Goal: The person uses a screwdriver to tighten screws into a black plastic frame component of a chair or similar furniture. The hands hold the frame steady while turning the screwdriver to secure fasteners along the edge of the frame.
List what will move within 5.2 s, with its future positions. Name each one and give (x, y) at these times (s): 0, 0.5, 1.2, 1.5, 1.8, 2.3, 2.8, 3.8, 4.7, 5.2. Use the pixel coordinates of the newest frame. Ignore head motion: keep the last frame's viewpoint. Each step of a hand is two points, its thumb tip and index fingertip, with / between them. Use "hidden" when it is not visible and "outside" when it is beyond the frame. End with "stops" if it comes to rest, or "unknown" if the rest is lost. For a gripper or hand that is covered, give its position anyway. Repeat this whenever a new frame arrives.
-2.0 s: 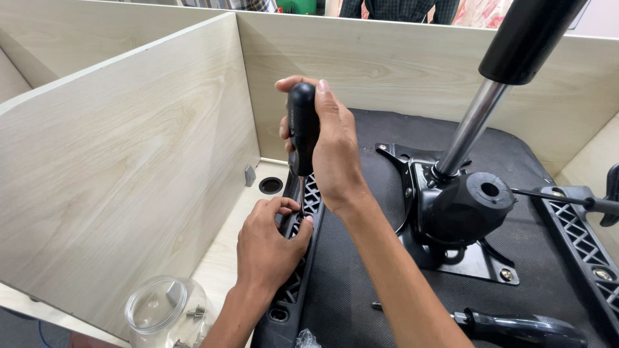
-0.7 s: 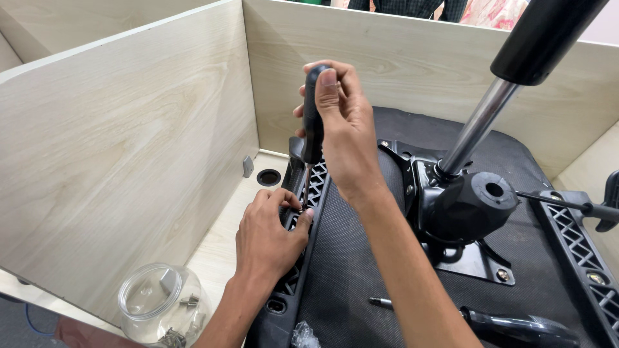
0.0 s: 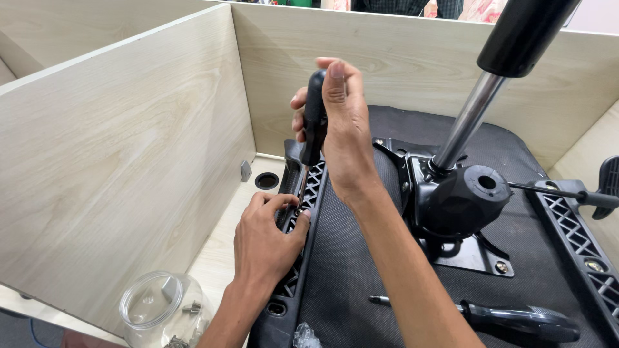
right hand: (337, 73)/(311, 67) (340, 72)/(293, 85) (315, 78)/(314, 74) (350, 68)/(306, 70) (333, 71)/(333, 72) (311, 75)/(318, 74) (322, 73)/(318, 73) (340, 74)/(311, 76) (321, 72)/(308, 71) (320, 71)/(306, 80)

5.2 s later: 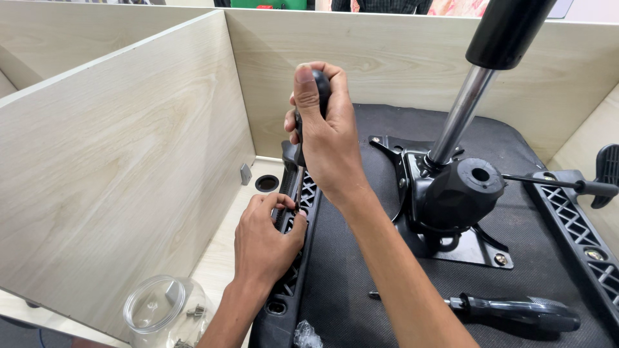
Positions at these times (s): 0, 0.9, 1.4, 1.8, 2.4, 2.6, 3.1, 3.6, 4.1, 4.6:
right hand: (304, 70)/(294, 80) (301, 79)/(292, 88) (311, 74)/(291, 75) (331, 71)/(305, 74) (310, 79)/(303, 64) (303, 67)/(290, 69) (335, 65)/(291, 72) (325, 66)/(280, 67) (323, 76)/(291, 68) (303, 86)/(301, 66)

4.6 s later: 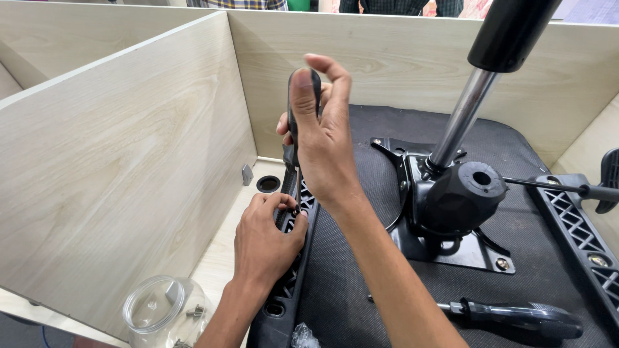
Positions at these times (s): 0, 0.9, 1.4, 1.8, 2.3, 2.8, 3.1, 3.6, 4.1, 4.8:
right hand: (304, 88)/(304, 68) (331, 86)/(298, 75) (302, 88)/(294, 73) (325, 71)/(282, 73) (323, 70)/(281, 81) (317, 77)/(312, 70) (304, 80)/(291, 71) (328, 79)/(294, 75) (327, 82)/(285, 71) (318, 86)/(307, 80)

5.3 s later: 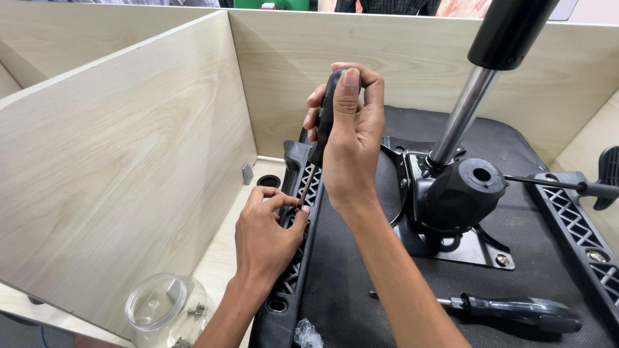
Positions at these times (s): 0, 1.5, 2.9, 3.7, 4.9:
black-handled screwdriver: (321, 140) (309, 137) (295, 130) (299, 133) (331, 140)
right hand: (348, 81)/(328, 76) (336, 72)/(311, 64) (309, 57)/(276, 59) (295, 70)/(286, 58) (367, 80)/(342, 64)

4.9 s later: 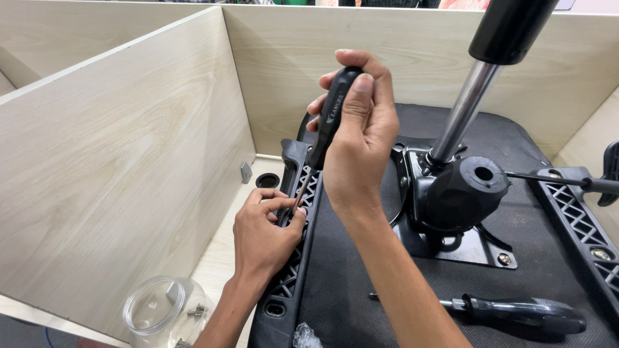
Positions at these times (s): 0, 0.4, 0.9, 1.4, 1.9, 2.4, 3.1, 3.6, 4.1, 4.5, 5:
black-handled screwdriver: (324, 140) (360, 158) (354, 164) (357, 163) (351, 152) (319, 172) (275, 200) (198, 231) (176, 237) (233, 207) (346, 105)
small metal screw: (293, 210) (296, 211) (287, 212) (287, 208) (278, 205) (251, 229) (223, 250) (159, 277) hidden hidden hidden
left hand: (305, 209)/(299, 199) (307, 212)/(293, 210) (304, 213)/(296, 209) (314, 204)/(290, 213) (303, 195)/(289, 201) (271, 221)/(261, 214) (227, 255)/(223, 242) (163, 283)/(158, 272) (152, 292)/(150, 272) (176, 268)/(179, 251) (295, 163)/(285, 147)
right hand: (360, 78)/(333, 61) (431, 108)/(407, 90) (416, 128)/(400, 110) (422, 129)/(405, 111) (410, 93)/(401, 88) (375, 112)/(365, 103) (312, 143)/(313, 130) (221, 180)/(226, 169) (193, 188)/(199, 176) (261, 151)/(264, 138) (385, 45)/(381, 45)

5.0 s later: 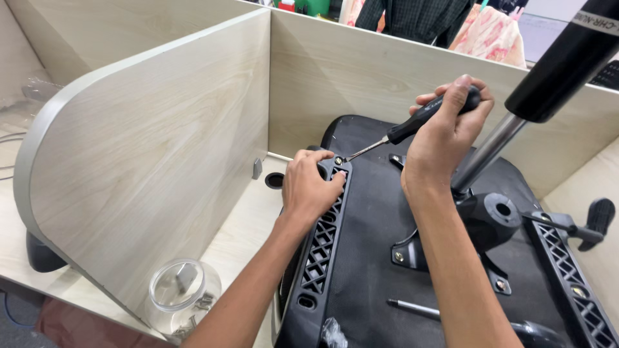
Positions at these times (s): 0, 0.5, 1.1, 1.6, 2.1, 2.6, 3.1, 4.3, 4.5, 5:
black-handled screwdriver: (410, 127) (394, 122) (390, 123) (397, 129) (383, 109) (382, 106) (372, 105) (389, 109) stops
left hand: (340, 172)/(331, 155) (349, 169)/(342, 158) (346, 169)/(342, 162) stops
right hand: (465, 79)/(456, 78) (428, 72)/(425, 76) (417, 76)/(417, 76) (429, 83)/(432, 90) (384, 72)/(406, 69) (383, 69)/(392, 69) (366, 70)/(374, 63) (404, 43)/(401, 73) stops

